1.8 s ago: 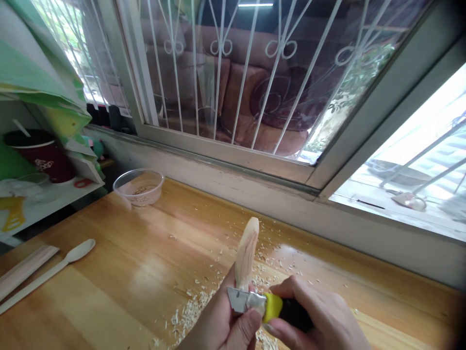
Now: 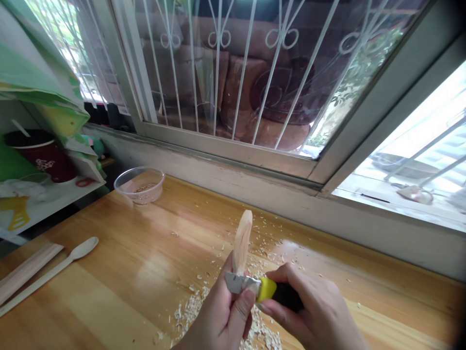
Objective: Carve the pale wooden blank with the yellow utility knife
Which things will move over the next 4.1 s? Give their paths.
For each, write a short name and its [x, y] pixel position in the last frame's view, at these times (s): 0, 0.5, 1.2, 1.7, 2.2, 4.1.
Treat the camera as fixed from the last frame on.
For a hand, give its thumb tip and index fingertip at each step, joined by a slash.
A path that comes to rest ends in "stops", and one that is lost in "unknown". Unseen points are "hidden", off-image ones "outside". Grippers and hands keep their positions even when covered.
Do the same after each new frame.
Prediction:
yellow and black utility knife: [264, 290] [288, 260] [291, 265] [267, 294] stops
left hand: [252, 283]/[252, 264] [226, 253]/[246, 255] [247, 275]/[250, 259] [253, 291]/[251, 263] [249, 286]/[247, 265] [250, 290]/[243, 261]
right hand: [260, 306]/[271, 288] [291, 264]/[292, 271] [294, 262]/[286, 275] [262, 315]/[266, 295] [261, 320]/[263, 286] [262, 322]/[268, 289]

